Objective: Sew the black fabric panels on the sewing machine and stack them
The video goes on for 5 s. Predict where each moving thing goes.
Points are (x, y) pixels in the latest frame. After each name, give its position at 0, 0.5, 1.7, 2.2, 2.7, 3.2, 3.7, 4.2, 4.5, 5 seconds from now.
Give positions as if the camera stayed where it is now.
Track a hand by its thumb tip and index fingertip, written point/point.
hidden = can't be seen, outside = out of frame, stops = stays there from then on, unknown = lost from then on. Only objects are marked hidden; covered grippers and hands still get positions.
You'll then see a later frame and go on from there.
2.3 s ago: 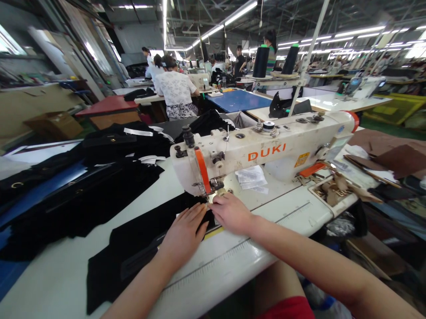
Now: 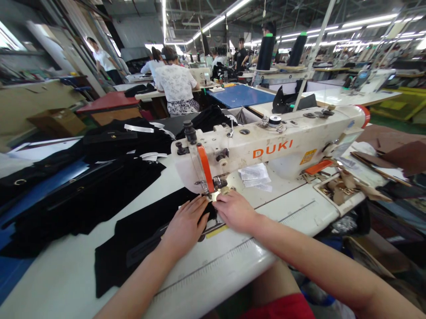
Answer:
black fabric panel: (146, 236) (132, 256) (80, 200) stops
black fabric panel: hidden hidden hidden hidden hidden hidden (120, 262) (142, 249) (139, 256) (134, 257)
white label: hidden hidden hidden hidden hidden hidden hidden (248, 195) (230, 210) (199, 221)
left hand: (207, 214)/(209, 202) (201, 225)/(204, 209) (70, 242)/(60, 220) outside unknown
right hand: (218, 209)/(216, 210) (219, 210)/(217, 212) (220, 215)/(215, 218) (220, 218)/(216, 218) (219, 218)/(215, 219) (220, 215)/(214, 218) (254, 197)/(247, 198) (262, 194)/(261, 198) (245, 211)/(244, 214) (212, 220)/(207, 220)

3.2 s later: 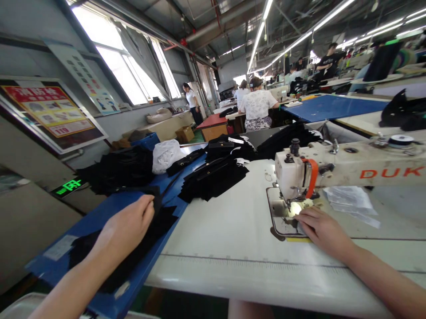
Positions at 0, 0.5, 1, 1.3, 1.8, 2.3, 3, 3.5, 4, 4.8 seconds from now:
black fabric panel: (126, 237) (233, 218) (240, 218) (242, 219) (240, 218) (239, 220) (238, 217) (237, 217) (235, 218) (239, 215)
white label: hidden hidden (331, 214) (309, 220) (278, 216) (255, 208) (257, 209) (259, 210) (258, 208) (261, 205)
left hand: (152, 207)/(155, 202) (268, 217)/(270, 218) (276, 229)/(275, 213) (274, 230)/(274, 211) (278, 218)/(283, 217) (274, 217)/(284, 219) (283, 216)/(289, 219) (282, 218)/(289, 218) (282, 224)/(287, 213) (287, 219)/(289, 208)
right hand: (301, 220)/(293, 221) (347, 217)/(336, 215) (359, 219)/(358, 223) (335, 227)/(333, 229) (293, 221)/(288, 219) (295, 242)/(288, 234) (297, 242)/(289, 234) (294, 224)/(290, 219) (292, 219)/(290, 218) (295, 212)/(294, 215)

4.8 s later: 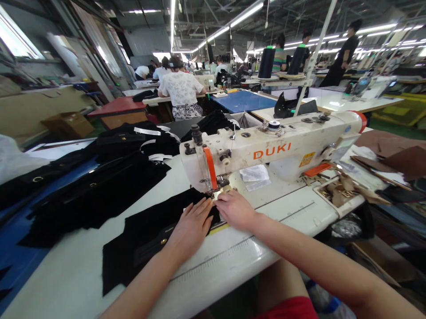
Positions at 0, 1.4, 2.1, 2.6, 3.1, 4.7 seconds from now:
black fabric panel: (153, 236) (144, 240) (12, 219) (92, 195) (81, 195) (81, 195)
white label: (186, 210) hidden hidden (156, 159) stops
left hand: (210, 217)/(213, 204) (203, 218)/(206, 205) outside/(0, 206) (79, 223)/(74, 209) outside outside
right hand: (217, 207)/(218, 209) (220, 209)/(220, 213) (220, 213)/(215, 216) (220, 216)/(216, 216) (219, 218)/(216, 218) (220, 220)/(216, 217)

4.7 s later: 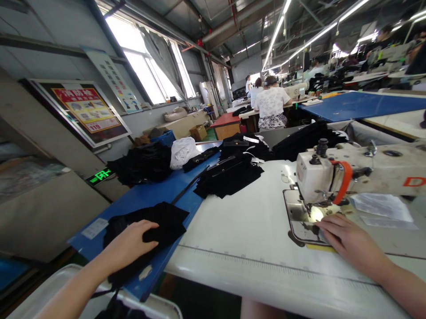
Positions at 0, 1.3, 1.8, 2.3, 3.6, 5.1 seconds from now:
black fabric panel: (143, 235) hidden hidden (250, 217) (269, 217) (274, 221)
white label: hidden hidden hidden hidden (372, 216) (309, 225)
right hand: (322, 230)/(313, 226) (315, 221)/(316, 225) (316, 220)/(316, 226) (317, 228)/(315, 232) (383, 218)/(384, 226) (309, 225)/(310, 219)

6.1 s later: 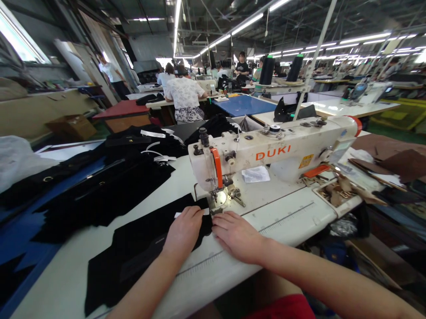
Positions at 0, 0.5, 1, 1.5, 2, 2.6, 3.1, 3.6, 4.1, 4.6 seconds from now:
black fabric panel: (146, 248) (151, 243) (151, 241) (151, 241) (150, 241) (152, 239) (152, 240) (156, 236) stops
white label: (180, 214) (184, 212) (184, 213) (184, 214) (184, 215) (184, 214) (185, 215) (188, 212) stops
left hand: (199, 216)/(206, 213) (204, 213)/(210, 210) (203, 217)/(211, 213) (204, 215)/(212, 213) (205, 218)/(212, 212) (211, 219)/(212, 205) (211, 219)/(215, 208) (213, 215)/(216, 205) stops
right hand: (216, 237)/(213, 235) (214, 232)/(212, 231) (217, 232)/(212, 230) (218, 232)/(212, 230) (218, 216)/(217, 214) (218, 212)/(219, 213) (219, 212)/(219, 212) (220, 207)/(221, 209) stops

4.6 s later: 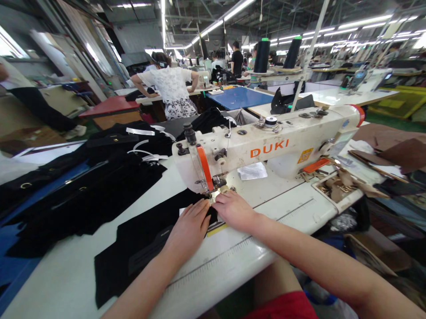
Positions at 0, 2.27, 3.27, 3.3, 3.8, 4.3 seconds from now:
black fabric panel: (145, 241) (83, 193) (85, 204) stops
white label: (182, 211) (147, 164) stops
left hand: (208, 216)/(213, 204) (76, 181)/(66, 172) outside outside unknown
right hand: (216, 210)/(216, 210) (219, 214)/(215, 220) (219, 220)/(215, 220) stops

